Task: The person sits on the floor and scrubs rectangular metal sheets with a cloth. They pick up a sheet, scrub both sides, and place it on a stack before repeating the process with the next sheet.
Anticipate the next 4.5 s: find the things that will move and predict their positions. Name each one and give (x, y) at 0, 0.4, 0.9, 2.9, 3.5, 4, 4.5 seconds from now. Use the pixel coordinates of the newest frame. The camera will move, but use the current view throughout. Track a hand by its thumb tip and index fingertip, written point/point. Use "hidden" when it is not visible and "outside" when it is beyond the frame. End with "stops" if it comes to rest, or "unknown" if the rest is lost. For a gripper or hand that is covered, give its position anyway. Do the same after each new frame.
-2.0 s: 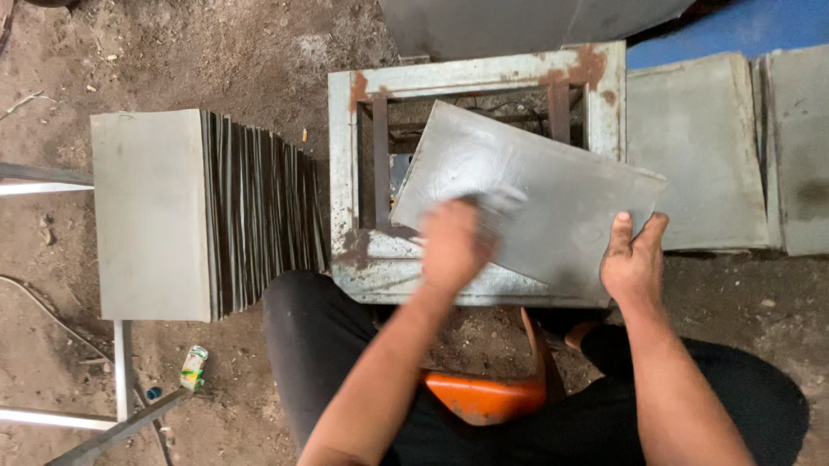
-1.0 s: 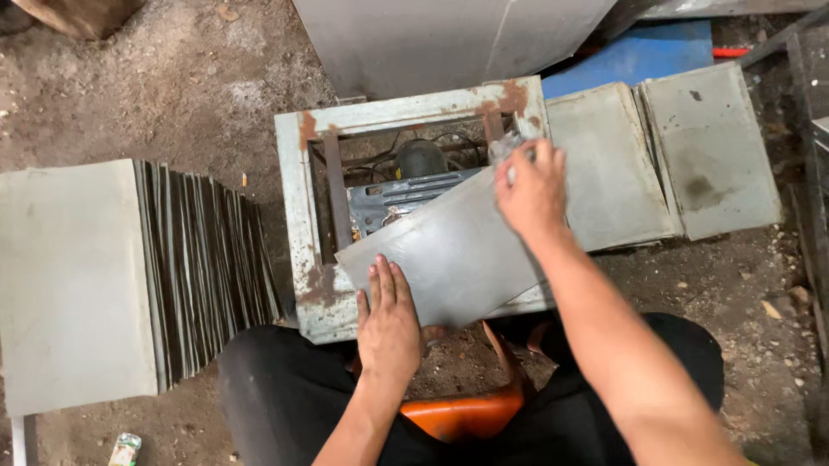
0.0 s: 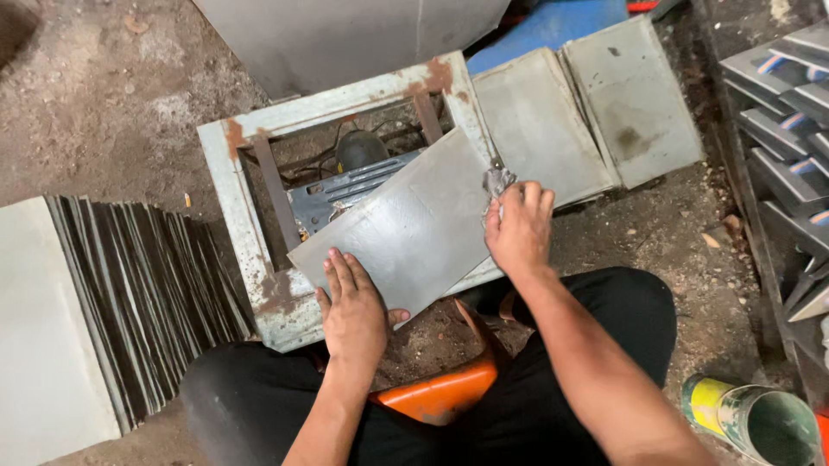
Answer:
gray rectangular metal sheet: (404, 227) (403, 225) (391, 190) (423, 223) (412, 198) stops
crumpled gray cloth: (499, 185) (481, 193) (580, 176) (424, 145) (362, 233) (372, 232) (358, 235)
left hand: (407, 317)/(341, 254) (410, 315)/(342, 251) (355, 199)/(313, 163) (371, 304)/(325, 252) (345, 290)/(313, 255) (369, 304)/(305, 241) (360, 293)/(305, 238)
right hand: (498, 203)/(507, 198) (481, 222)/(493, 191) (583, 170)/(586, 170) (423, 161)/(421, 161) (372, 251)/(366, 236) (379, 241)/(382, 242) (373, 242)/(377, 241)

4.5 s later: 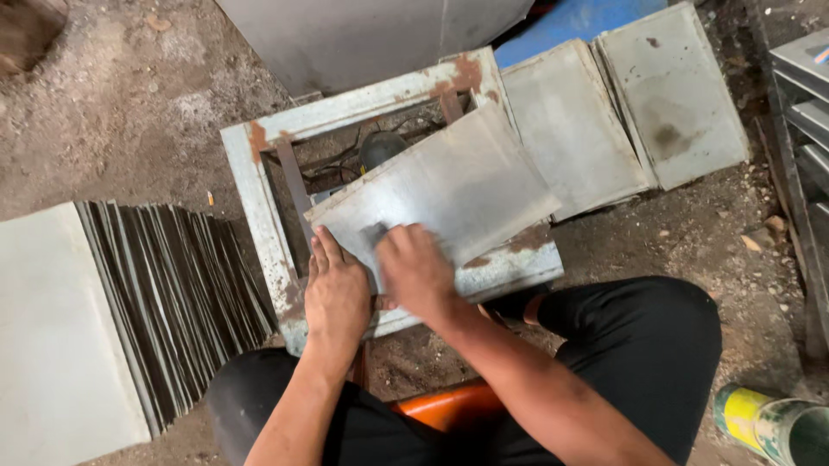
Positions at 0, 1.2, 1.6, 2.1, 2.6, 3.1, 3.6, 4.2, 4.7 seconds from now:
gray rectangular metal sheet: (434, 199) (455, 188) (450, 197) (445, 192) (444, 200) (451, 236) (447, 232) stops
crumpled gray cloth: (381, 238) (501, 200) (435, 181) (409, 123) (325, 131) (354, 189) (406, 162) (370, 229) (415, 258)
left hand: (382, 297)/(327, 241) (508, 228)/(500, 210) (467, 200)/(445, 192) (441, 150)/(412, 129) (344, 137)/(318, 139) (373, 207)/(351, 198) (422, 180)/(402, 160) (377, 241)/(373, 215) (419, 287)/(409, 275)
right hand: (395, 246)/(399, 244) (522, 158)/(561, 152) (517, 172)/(550, 176) (515, 176)/(548, 178) (510, 174)/(541, 177) (525, 220)/(553, 196) (528, 215)/(552, 196) (532, 211)/(555, 193) (530, 208)/(550, 190)

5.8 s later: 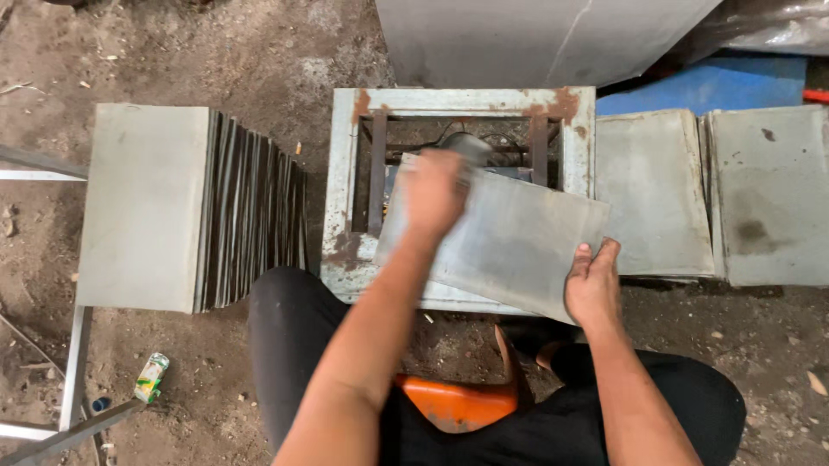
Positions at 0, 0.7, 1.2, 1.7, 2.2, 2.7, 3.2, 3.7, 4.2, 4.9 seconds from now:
gray rectangular metal sheet: (492, 238) (636, 293) (518, 239) (516, 225) (302, 217) (163, 213) (145, 196) stops
gray metal sheet with stained edges: (652, 194) (652, 194) (652, 194) (652, 194) hidden hidden hidden (637, 194) (634, 199) (564, 213)
crumpled gray cloth: (466, 155) (384, 255) (384, 255) (384, 255) (384, 255) (384, 255) (384, 255) (401, 222) (398, 224) (381, 215)
left hand: (462, 181)/(460, 162) (396, 219)/(492, 250) (356, 234)/(404, 220) (429, 196)/(402, 177) (215, 301)/(225, 302) (187, 299)/(195, 313) (168, 295)/(165, 316) (433, 260)/(395, 203) (419, 254)/(379, 202) (366, 184)/(359, 176)
right hand: (585, 243)/(603, 239) outside (650, 290)/(646, 289) (590, 274)/(612, 286) (441, 158)/(451, 116) (227, 130)/(211, 108) (319, 114)/(317, 92) (702, 242)/(695, 277) (655, 255)/(648, 271) (677, 247)/(678, 241)

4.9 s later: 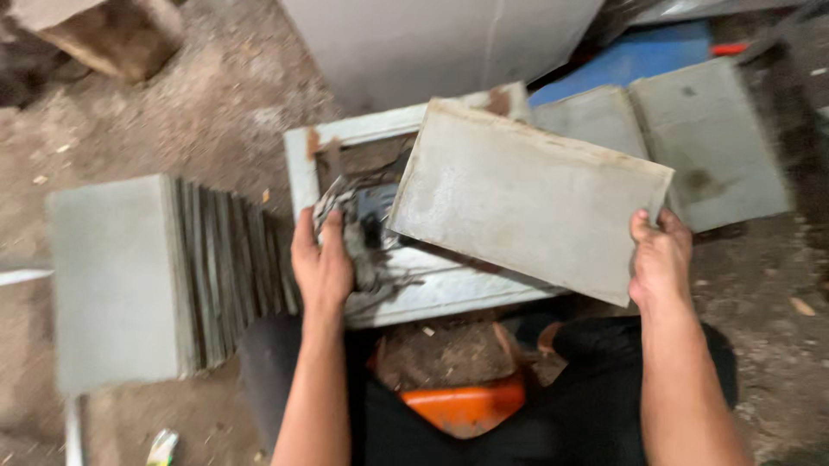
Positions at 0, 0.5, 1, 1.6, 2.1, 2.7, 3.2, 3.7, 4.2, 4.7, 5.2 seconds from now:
gray metal sheet with stained edges: (528, 201) (479, 221) (476, 218) (475, 221) (460, 217) (456, 218) (460, 217) (518, 250) (509, 244) (488, 239) (488, 239)
crumpled gray cloth: (352, 239) (427, 221) (408, 205) (474, 231) (378, 204) (377, 223) (415, 194) (466, 234) (398, 224) (410, 179) (431, 165)
left hand: (332, 214)/(325, 208) (439, 232)/(432, 202) (422, 219)/(411, 205) (484, 248)/(476, 229) (383, 219)/(363, 202) (372, 222)/(380, 217) (425, 207)/(422, 195) (481, 247)/(466, 232) (408, 229)/(392, 222) (419, 190)/(403, 185) (433, 175)/(423, 157)
right hand: (633, 208)/(634, 203) (549, 220)/(573, 218) (541, 229)/(562, 228) (542, 223)/(567, 223) (529, 218)/(537, 203) (520, 207)/(522, 217) (526, 207)/(534, 212) (575, 223)/(634, 221) (557, 217)/(631, 220) (546, 219)/(602, 222) (546, 221)/(600, 224)

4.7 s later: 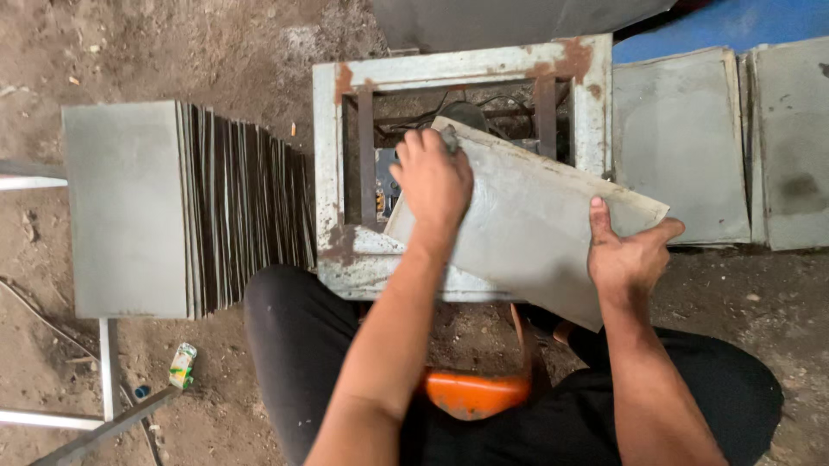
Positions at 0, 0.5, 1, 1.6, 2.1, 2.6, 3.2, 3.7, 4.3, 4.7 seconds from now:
gray metal sheet with stained edges: (525, 223) (524, 225) (520, 226) (518, 226) (517, 219) (515, 227) (508, 223) (493, 253) stops
crumpled gray cloth: (448, 140) (475, 127) (495, 137) (431, 130) (436, 128) (475, 140) (431, 133) (495, 218) (623, 149) (583, 159)
left hand: (456, 153)/(440, 144) (476, 137)/(468, 114) (497, 149)/(502, 128) (431, 144)/(422, 127) (437, 138)/(431, 125) (472, 153)/(471, 137) (432, 137)/(418, 120) (445, 218)/(406, 168) (471, 318)/(404, 224) (467, 316)/(401, 220)
right hand: (597, 207)/(662, 221) (596, 210)/(661, 224) (594, 208)/(651, 218) (586, 203)/(646, 216) (590, 202)/(647, 214) (584, 200)/(643, 213) (584, 198)/(640, 210) (535, 190)/(553, 177) (597, 172)/(615, 164) (566, 186)/(587, 173)

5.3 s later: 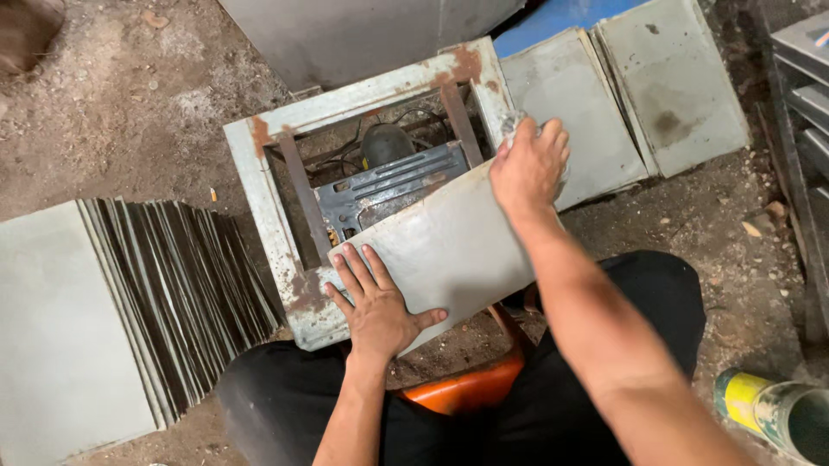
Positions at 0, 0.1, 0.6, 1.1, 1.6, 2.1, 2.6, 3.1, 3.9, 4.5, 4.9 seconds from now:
gray metal sheet with stained edges: (451, 254) (450, 251) (450, 252) (449, 249) (445, 248) (449, 249) (457, 245) (453, 239) (462, 234) (537, 213) (462, 224)
crumpled gray cloth: (516, 129) (465, 158) (471, 192) (507, 204) (459, 238) (463, 157) (588, 138) (364, 257) (282, 282) (288, 281) (206, 308)
left hand: (450, 317)/(358, 251) (449, 314)/(357, 250) (446, 313)/(353, 246) (444, 311)/(352, 246) (438, 314)/(350, 246) (449, 311)/(355, 249) (442, 305)/(360, 243) (402, 273)/(349, 236) (248, 264)/(238, 262) (233, 276)/(242, 268) (141, 316)/(164, 280)
right hand: (502, 151)/(520, 126) (462, 169)/(472, 184) (451, 199)/(472, 178) (496, 227)/(507, 200) (450, 258)/(462, 253) (454, 179)/(465, 146) (562, 125)/(580, 128) (486, 184)/(518, 164) (529, 173)/(556, 170) (589, 183)/(607, 167) (576, 210)/(571, 211)

